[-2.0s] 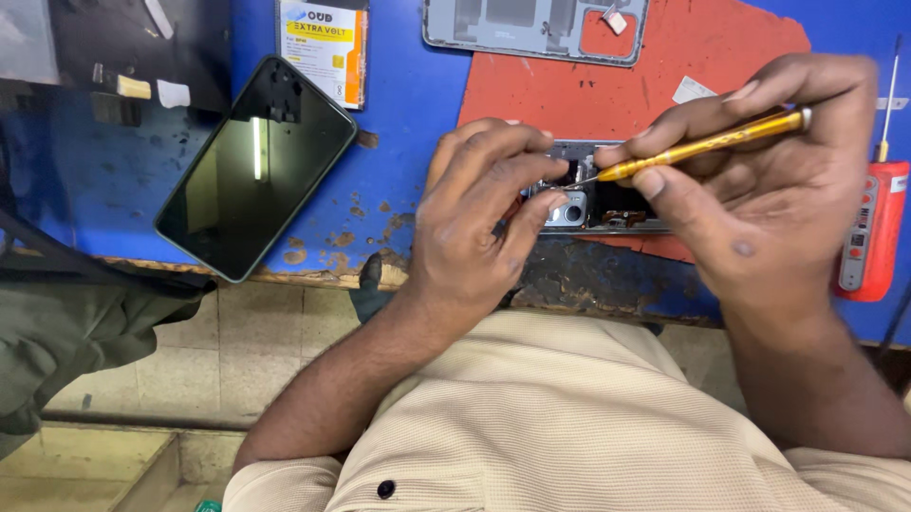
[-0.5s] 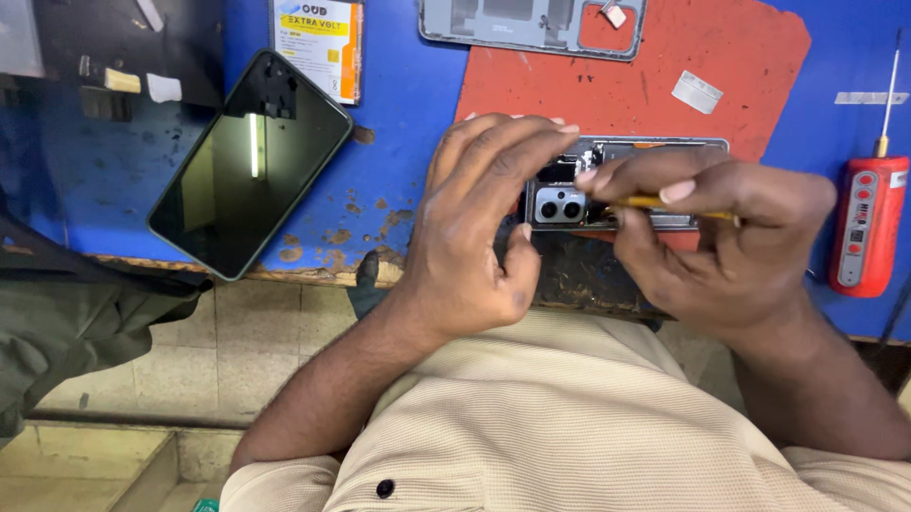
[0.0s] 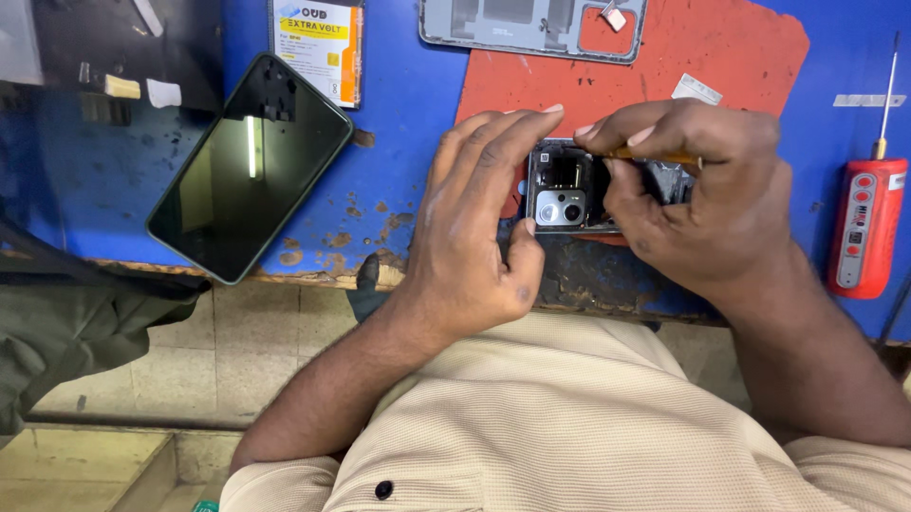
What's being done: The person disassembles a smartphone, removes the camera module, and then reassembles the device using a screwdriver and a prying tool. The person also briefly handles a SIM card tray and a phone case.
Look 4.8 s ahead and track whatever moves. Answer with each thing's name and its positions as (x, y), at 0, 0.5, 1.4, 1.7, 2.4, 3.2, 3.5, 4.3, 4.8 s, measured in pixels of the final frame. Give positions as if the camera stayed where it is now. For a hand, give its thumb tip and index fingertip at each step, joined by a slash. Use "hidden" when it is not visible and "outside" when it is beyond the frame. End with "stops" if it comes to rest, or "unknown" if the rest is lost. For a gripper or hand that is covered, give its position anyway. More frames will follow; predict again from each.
gold precision screwdriver: (648, 154) (623, 151) (617, 143) (688, 65) (694, 142) (680, 181) (656, 195) (873, 184) (844, 194)
opened smartphone with exposed internals: (605, 186) (599, 189) (599, 189) (599, 189) (610, 188) (626, 181) (628, 180) (640, 181) (644, 176)
left hand: (517, 223)/(540, 124) (501, 186)/(503, 131) (490, 196)/(488, 122) (490, 191)/(490, 125) (555, 202)/(536, 161) (557, 198)/(539, 189) (549, 195)/(535, 190) (590, 248)/(591, 130) (582, 234)/(589, 132)
right hand: (607, 152)/(655, 138) (589, 142)/(630, 119) (575, 149)/(618, 99) (640, 96)/(696, 45) (651, 155)/(738, 113) (644, 194)/(726, 157) (605, 198)/(695, 168) (811, 181)/outside (806, 184)/(891, 181)

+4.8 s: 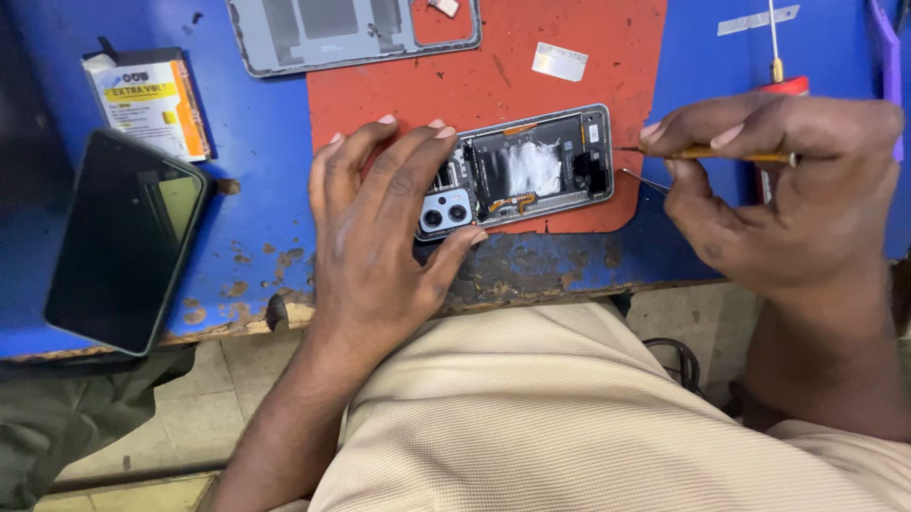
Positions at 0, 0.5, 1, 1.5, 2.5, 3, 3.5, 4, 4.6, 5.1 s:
gold precision screwdriver: (707, 152) (689, 201) (669, 199) (674, 204) (661, 198) (646, 201) (726, 62) (649, 52) (706, 10) (706, 10)
small SIM card tray: (444, 6) (444, 6) (444, 6) (444, 6) (444, 6) (444, 6) (444, 6) (507, 78) (581, 162) (718, 109)
left hand: (483, 236)/(446, 138) (482, 236)/(446, 136) (483, 234)/(446, 138) (382, 195)/(349, 148) (214, 57)/(183, 40) (324, 57)/outside (357, 16)/outside outside (568, 172)/(582, 153) (544, 218)/(549, 85)
right hand: (677, 146)/(739, 132) (658, 192)/(717, 181) (635, 202)/(683, 202) (634, 206)/(682, 201) (614, 196)/(648, 194) (613, 210)/(664, 176) (697, 77)/(753, 32) (654, 79)/(673, 62) (585, 171)/(571, 134) (723, 112)/(756, 100)

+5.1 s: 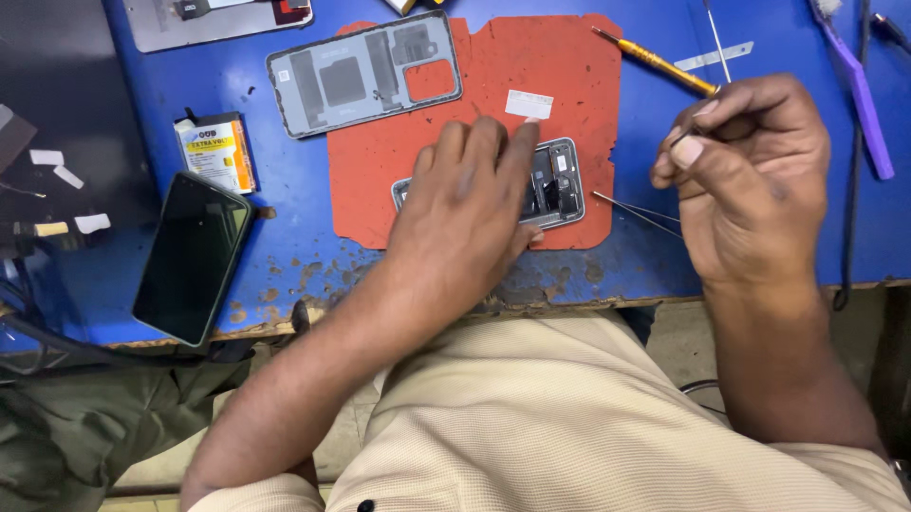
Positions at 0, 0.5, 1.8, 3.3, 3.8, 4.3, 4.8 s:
opened smartphone with exposed internals: (520, 189) (529, 203) (504, 216) (456, 177) (462, 178) (459, 178) (481, 187)
small SIM card tray: (680, 138) (703, 166) hidden hidden hidden hidden hidden
left hand: (534, 237)/(525, 126) (545, 244)/(539, 151) (560, 234)/(480, 182) (433, 187)/(430, 154) (432, 188)/(429, 159) (429, 192)/(426, 162) (311, 95)/(270, 39)
right hand: (686, 140)/(715, 128) (715, 161)/(755, 155) (513, 246)/(538, 225) (500, 207)/(518, 155) (498, 204)/(517, 157) (494, 207)/(515, 151) (508, 198)/(491, 188)

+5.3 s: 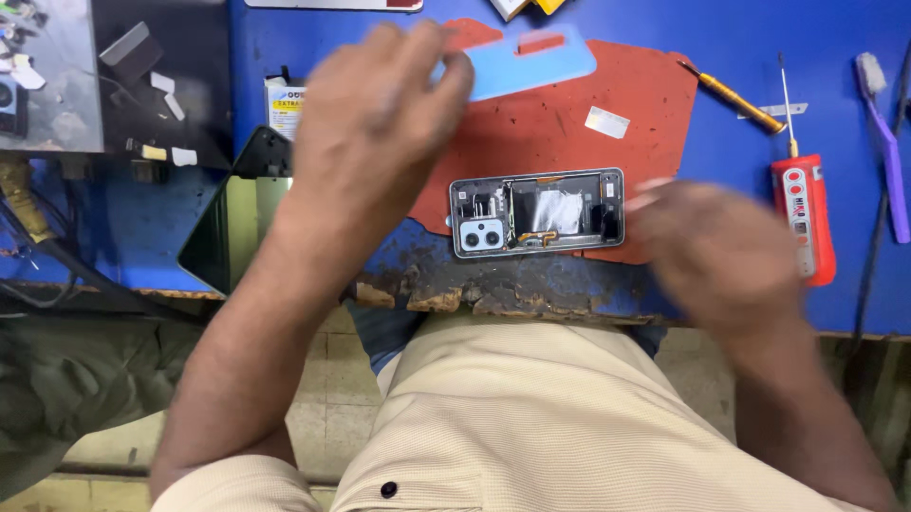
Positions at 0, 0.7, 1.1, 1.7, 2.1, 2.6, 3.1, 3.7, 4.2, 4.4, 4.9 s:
grey-blue phone back cover: (505, 65) (432, 93) (407, 121) (485, 116) (485, 116) (485, 116) (485, 116) (456, 45) (382, 94) (369, 117) (349, 138)
red electric glue remover tool: (804, 218) (734, 239) (659, 227) (681, 234) (606, 322) (576, 389) (774, 275) (750, 229) (594, 256) (570, 265) (566, 272)
left hand: (421, 96)/(440, 61) (353, 110)/(436, 45) (376, 208)/(390, 53) (426, 126)/(388, 45) (502, 243)/(487, 245) (458, 323)/(438, 328) (364, 147)/(378, 81) (462, 87)/(459, 50) (323, 150)/(430, 89) (348, 222)/(395, 74) (338, 261)/(337, 65)
right hand: (648, 215)/(649, 201) (692, 270)/(733, 206) (635, 233)/(663, 186) (639, 249)/(664, 174) (581, 359)/(573, 291) (577, 426)/(557, 361) (726, 269)/(781, 234) (690, 231)/(722, 190) (570, 274)/(579, 218) (551, 287)/(555, 223) (550, 294)/(554, 235)

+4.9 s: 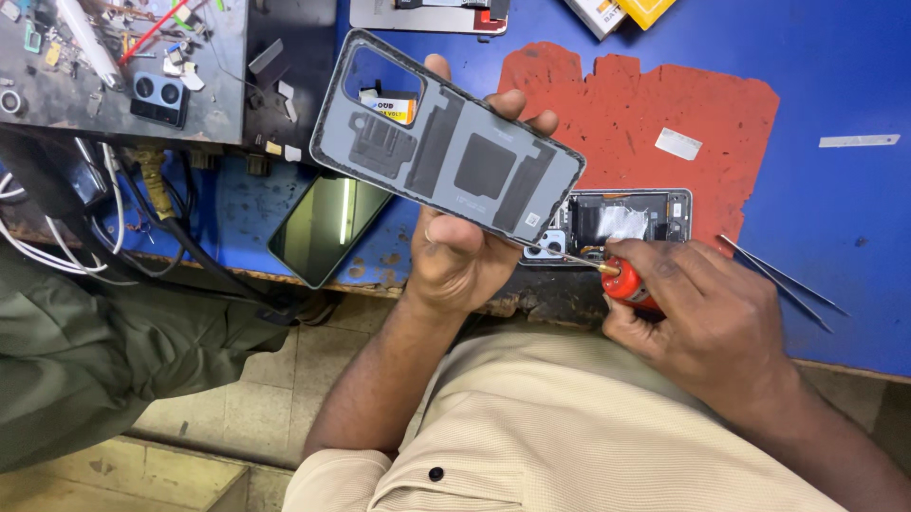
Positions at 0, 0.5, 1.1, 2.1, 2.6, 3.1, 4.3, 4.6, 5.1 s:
grey-blue phone back cover: (447, 138) (444, 150) (445, 181) (443, 200) (440, 207) (438, 216) (459, 222) (475, 208) (515, 215)
red electric glue remover tool: (628, 283) (637, 289) (626, 293) (627, 299) (638, 300) (632, 303) (616, 311) (626, 308) (654, 253)
left hand: (435, 239)/(440, 76) (444, 251)/(434, 74) (483, 267)/(433, 103) (485, 287)/(432, 116) (488, 287)/(423, 127) (497, 296)/(423, 142) (501, 302)/(450, 150) (501, 296)/(481, 141) (524, 297)/(560, 166)
right hand: (609, 304)/(620, 244) (619, 309)/(631, 249) (607, 314)/(614, 253) (613, 317)/(616, 259) (619, 317)/(628, 259) (614, 325)/(623, 265) (611, 328)/(604, 271) (620, 321)/(617, 263) (631, 270)/(646, 208)

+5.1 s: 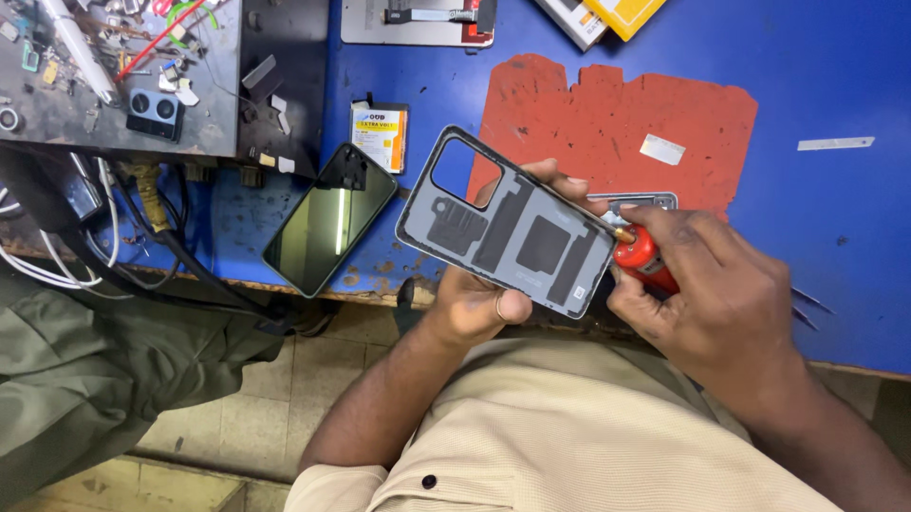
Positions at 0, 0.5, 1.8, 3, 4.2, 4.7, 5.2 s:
grey-blue phone back cover: (505, 225) (503, 226) (504, 225) (503, 228) (483, 213) (506, 227) (512, 235)
red electric glue remover tool: (643, 257) (641, 259) (669, 259) (677, 269) (677, 299) (670, 271) (675, 276)
left hand: (517, 308)/(548, 175) (516, 306)/(547, 178) (470, 288)/(562, 189) (449, 269)/(550, 202) (431, 260)/(536, 191) (456, 269)/(545, 198) (521, 314)/(545, 191)
right hand: (622, 274)/(634, 214) (619, 278)/(633, 219) (643, 280)/(662, 215) (661, 293)/(672, 229) (679, 314)/(679, 260) (657, 287)/(663, 231) (655, 299)/(676, 236)

